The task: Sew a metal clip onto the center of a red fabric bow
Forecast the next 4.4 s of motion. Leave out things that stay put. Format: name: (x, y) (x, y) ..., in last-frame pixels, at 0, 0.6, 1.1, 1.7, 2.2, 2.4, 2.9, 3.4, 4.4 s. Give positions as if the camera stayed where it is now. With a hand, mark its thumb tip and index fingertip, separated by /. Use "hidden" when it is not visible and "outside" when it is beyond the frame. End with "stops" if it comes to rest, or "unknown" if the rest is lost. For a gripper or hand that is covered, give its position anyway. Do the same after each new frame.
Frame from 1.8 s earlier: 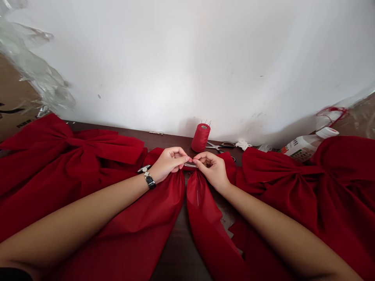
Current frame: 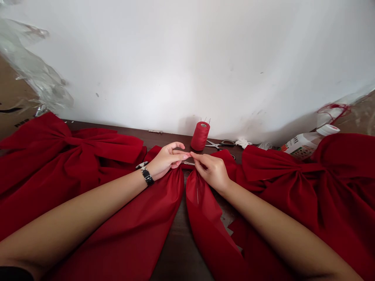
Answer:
left hand: (191, 155)/(184, 149) (191, 155)/(183, 148) (190, 153)/(180, 148) (189, 153)/(179, 150) (191, 155)/(181, 153) (192, 156)/(182, 153) (193, 157)/(183, 156) (192, 158)/(184, 158) (191, 159)/(184, 159)
right hand: (196, 160)/(189, 155) (195, 161)/(190, 156) (196, 162)/(188, 154) (198, 157)/(197, 143) (193, 158)/(197, 155) (190, 161)/(196, 158) (191, 160)/(194, 160) stops

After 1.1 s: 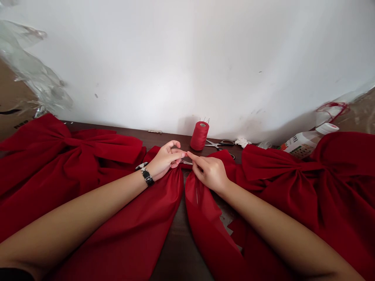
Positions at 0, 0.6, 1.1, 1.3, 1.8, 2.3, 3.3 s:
left hand: (189, 153)/(179, 148) (188, 153)/(178, 150) (191, 155)/(180, 153) (191, 156)/(181, 154) (192, 157)/(182, 156) (191, 158)/(183, 158) (190, 159)/(184, 159)
right hand: (195, 162)/(188, 154) (197, 157)/(196, 142) (192, 158)/(196, 154) (190, 161)/(196, 158) (190, 159)/(194, 160) stops

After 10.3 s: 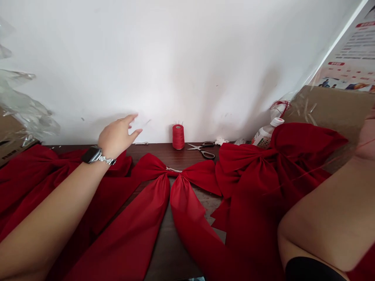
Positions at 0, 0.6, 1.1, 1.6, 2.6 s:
sewing needle with red thread: hidden hidden (210, 143) (182, 152) (178, 159)
left hand: (142, 129)/(139, 128) (167, 175)/(171, 176) (170, 175)/(176, 183) (165, 186)/(152, 155) (174, 186)/(171, 163)

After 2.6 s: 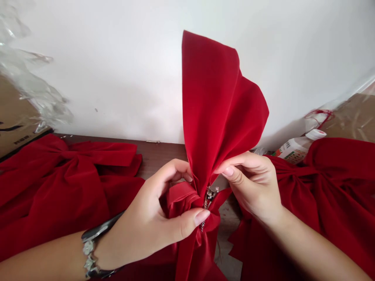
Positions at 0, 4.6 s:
red fabric bow with metal clip: (200, 199) (196, 189)
large red fabric bow: (298, 176) (372, 217)
left hand: (204, 209)/(202, 177) (198, 184)/(195, 178)
right hand: (219, 168)/(216, 170) outside

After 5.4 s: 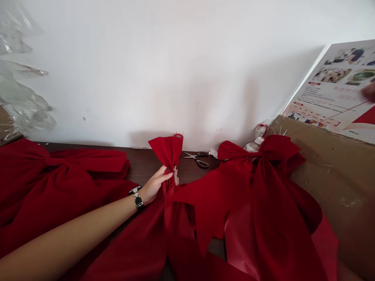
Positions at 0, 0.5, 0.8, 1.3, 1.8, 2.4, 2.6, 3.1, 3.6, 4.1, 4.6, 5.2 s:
red fabric bow with metal clip: (172, 178) (158, 178) (165, 178) (173, 179) (172, 180) (173, 183) (174, 183) (175, 185) (176, 181) (170, 187) (169, 184) (170, 184)
sewing needle with red thread: hidden hidden (202, 142) (200, 144) (181, 165) (176, 167) (178, 169) (177, 170) (182, 164) (178, 169) (180, 169) (182, 171)
left hand: (174, 173)/(175, 169) (163, 167)/(168, 163) unknown

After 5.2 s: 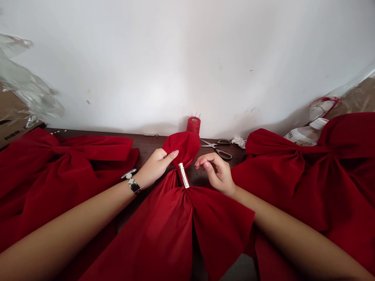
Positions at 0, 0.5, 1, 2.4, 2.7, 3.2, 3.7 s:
red fabric bow with metal clip: (182, 180) (175, 183) (183, 182) (192, 177) (188, 178) stops
sewing needle with red thread: (196, 165) (195, 166) (198, 164) (210, 153) (209, 153) hidden hidden
left hand: (182, 153)/(178, 163) (184, 157)/(185, 155) (179, 148)/(186, 148) (195, 171)/(183, 149) (196, 177)/(186, 151) (195, 180)/(192, 155) (192, 177)/(190, 157)
right hand: (204, 162)/(199, 165) (201, 166)/(196, 170) (205, 166)/(200, 169) (211, 151)/(209, 156) (211, 151)/(210, 157) (208, 149)/(207, 154) (202, 154)/(199, 157)

